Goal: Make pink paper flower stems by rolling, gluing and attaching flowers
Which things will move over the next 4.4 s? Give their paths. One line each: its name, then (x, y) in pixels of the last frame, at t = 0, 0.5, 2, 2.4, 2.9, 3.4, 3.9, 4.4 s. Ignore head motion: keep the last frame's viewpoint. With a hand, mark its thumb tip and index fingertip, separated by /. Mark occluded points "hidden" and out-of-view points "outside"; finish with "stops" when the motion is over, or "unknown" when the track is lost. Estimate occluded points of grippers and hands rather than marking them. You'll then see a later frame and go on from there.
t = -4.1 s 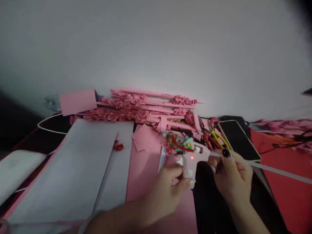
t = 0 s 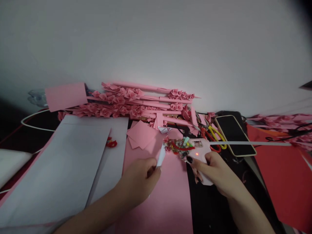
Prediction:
decorated pink hot glue gun: (195, 149) (195, 151) (180, 167) (179, 167) (181, 165) (178, 167) (184, 163) (200, 139)
long translucent glue stick: (251, 144) (258, 147) (254, 201) (252, 203) (254, 199) (250, 203) (266, 192) (201, 193)
white rolled paper stem with pink flowers: (161, 155) (160, 152) (150, 152) (150, 150) (152, 152) (150, 149) (152, 152) (143, 143)
left hand: (158, 168)/(148, 178) (163, 166)/(158, 177) (164, 166)/(165, 167) (164, 167)/(165, 169) (165, 168)/(166, 169) (164, 169)/(165, 171) (165, 165)/(163, 168) (154, 150)/(151, 157)
right hand: (188, 160)/(197, 174) (188, 163)/(196, 176) (178, 174)/(173, 172) (178, 174)/(172, 172) (179, 172)/(178, 176) (178, 175)/(174, 175) (182, 172)/(180, 175) (201, 151)/(199, 135)

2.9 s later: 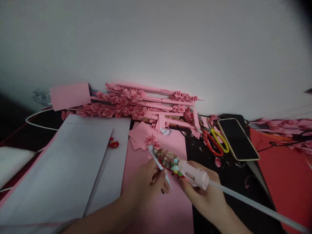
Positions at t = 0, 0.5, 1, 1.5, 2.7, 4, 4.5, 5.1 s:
decorated pink hot glue gun: (183, 169) (181, 171) (186, 166) (202, 142) (188, 145) stops
long translucent glue stick: (258, 207) (253, 210) (270, 200) (203, 198) (175, 197) stops
white rolled paper stem with pink flowers: (154, 155) (152, 152) (154, 154) (145, 144) (139, 140) (151, 146) (154, 146) (158, 150)
small pink paper flower: hidden hidden hidden hidden hidden (176, 136) (166, 158) (166, 163)
left hand: (167, 171)/(167, 172) (165, 172)/(166, 174) (166, 168)/(164, 171) (157, 152)/(153, 160) (151, 149)/(149, 155) (159, 157)/(158, 162) (165, 160)/(161, 166) (167, 163)/(164, 171)
right hand: (181, 176)/(180, 179) (180, 179)/(176, 179) (184, 176)/(182, 178) (204, 154)/(201, 138) (170, 117)/(165, 119) (181, 141)/(176, 134) (172, 162)/(166, 156) (170, 162)/(170, 161)

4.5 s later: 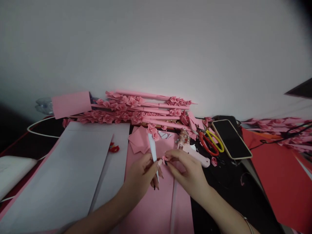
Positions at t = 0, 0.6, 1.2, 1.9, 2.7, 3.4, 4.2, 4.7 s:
white rolled paper stem with pink flowers: (153, 148) (157, 152) (166, 167) (167, 168) (162, 161) (167, 168) (167, 169) (159, 154)
small pink paper flower: (165, 159) (164, 164) (168, 162) (169, 157) (161, 152) (166, 158) (167, 158) (157, 145)
left hand: (163, 161)/(160, 167) (165, 164)/(164, 172) (173, 182)/(171, 181) (172, 186)/(172, 183) (173, 173)/(169, 177) (179, 184)/(175, 181) (175, 183)/(170, 185) (164, 166)/(165, 164)
right hand: (170, 162)/(164, 157) (168, 162)/(168, 162) (173, 166)/(172, 167) (173, 163)/(174, 171) (181, 160)/(176, 155) (179, 157)/(176, 160) (174, 164)/(170, 161) (194, 154)/(192, 140)

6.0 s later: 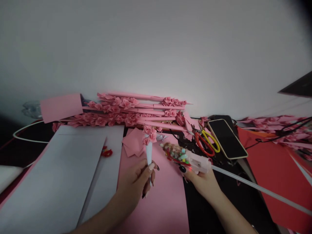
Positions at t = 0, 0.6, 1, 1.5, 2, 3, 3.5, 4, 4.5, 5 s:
decorated pink hot glue gun: (190, 160) (185, 160) (185, 160) (183, 159) (185, 144) (179, 146) stops
long translucent glue stick: (261, 189) (256, 178) (256, 178) (255, 178) (174, 194) (165, 202) stops
white rolled paper stem with pink flowers: (149, 151) (153, 154) (153, 154) (153, 152) (129, 142) (130, 142) (129, 143) (129, 142) (130, 143) (131, 143)
small pink paper flower: (146, 141) (150, 144) (150, 144) (150, 142) (122, 137) (124, 136) stops
small pink paper flower: (146, 129) (146, 129) (146, 129) (146, 129) (146, 129) (145, 132) (145, 133) (145, 140) stops
left hand: (156, 164)/(156, 170) (158, 168)/(160, 177) (159, 168)/(160, 177) (158, 167)/(158, 177) (142, 152)/(143, 155) (141, 153)/(142, 157) (140, 153)/(142, 157) (141, 153)/(141, 157) (142, 153)/(142, 157) (142, 155)/(142, 158)
right hand: (179, 166)/(175, 162) (177, 166)/(176, 171) (177, 165)/(175, 169) (177, 165)/(177, 170) (188, 154)/(189, 140) (144, 125)/(142, 128) (149, 130)/(145, 131) (152, 137)/(148, 139) (153, 136)/(150, 138) (151, 138)/(149, 140)

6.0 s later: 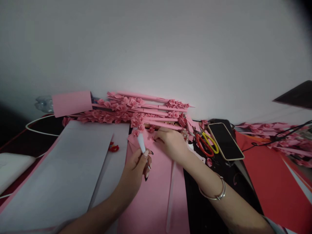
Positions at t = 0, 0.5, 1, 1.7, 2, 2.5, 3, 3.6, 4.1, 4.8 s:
decorated pink hot glue gun: (187, 143) (187, 143) (187, 143) (187, 143) (187, 143) (183, 144) (185, 143) (188, 153) (181, 156) (181, 156)
long translucent glue stick: (171, 193) (171, 193) (171, 193) (171, 193) (171, 193) (172, 190) (171, 189) (249, 168) (245, 172) (244, 181)
white rolled paper stem with pink flowers: (141, 140) (151, 148) (153, 151) (155, 152) (155, 152) (153, 149) (152, 150) (154, 151) stops
small pink paper flower: (136, 133) (148, 139) (151, 141) (154, 141) (154, 141) (150, 139) (150, 140) (152, 139) stops
small pink paper flower: (154, 138) (158, 143) stops
left hand: (151, 152)/(150, 156) (157, 159)/(156, 164) (158, 161)/(157, 171) (160, 163)/(159, 172) (160, 163)/(159, 172) (158, 159)/(160, 161) (157, 160)/(159, 159) (160, 163)/(161, 164) (159, 163)/(159, 172) (159, 163)/(160, 171)
right hand: (159, 138)/(155, 140) (166, 145)/(162, 146) (165, 148)/(160, 147) (165, 146)/(161, 148) (165, 147)/(160, 148) (191, 149)/(191, 138) (192, 154)/(190, 142) (179, 161)/(179, 159) (174, 164)/(179, 168) (175, 164)/(181, 168)

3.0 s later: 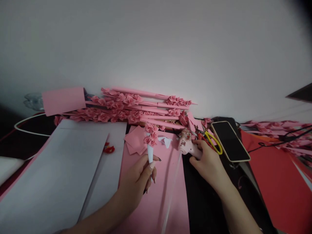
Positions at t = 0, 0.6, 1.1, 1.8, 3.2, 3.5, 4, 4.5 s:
decorated pink hot glue gun: (186, 144) (189, 158) (182, 160) (182, 160) (190, 140) (185, 146) stops
long translucent glue stick: (170, 193) (262, 177) (256, 180) (255, 191) (181, 188) (180, 190) stops
white rolled paper stem with pink flowers: (150, 151) (152, 153) (152, 153) (152, 153) (140, 145) stops
small pink paper flower: (147, 140) (150, 140) (151, 140) (151, 140) (135, 135) (136, 135) stops
small pink paper flower: (153, 142) (155, 142) (155, 142) (155, 142) (140, 134) stops
left hand: (154, 163)/(158, 161) (158, 167)/(159, 167) (157, 166)/(158, 176) (157, 167)/(158, 175) (152, 157)/(152, 155) (153, 158)/(152, 156) (152, 159)/(152, 157) (152, 160)/(153, 157)
right hand: (194, 156)/(192, 142) (179, 165)/(180, 163) (173, 168)/(179, 173) (174, 168)/(181, 172) (196, 147)/(200, 136) (182, 134)/(175, 133) (159, 127)/(156, 127) (169, 128)/(165, 131)

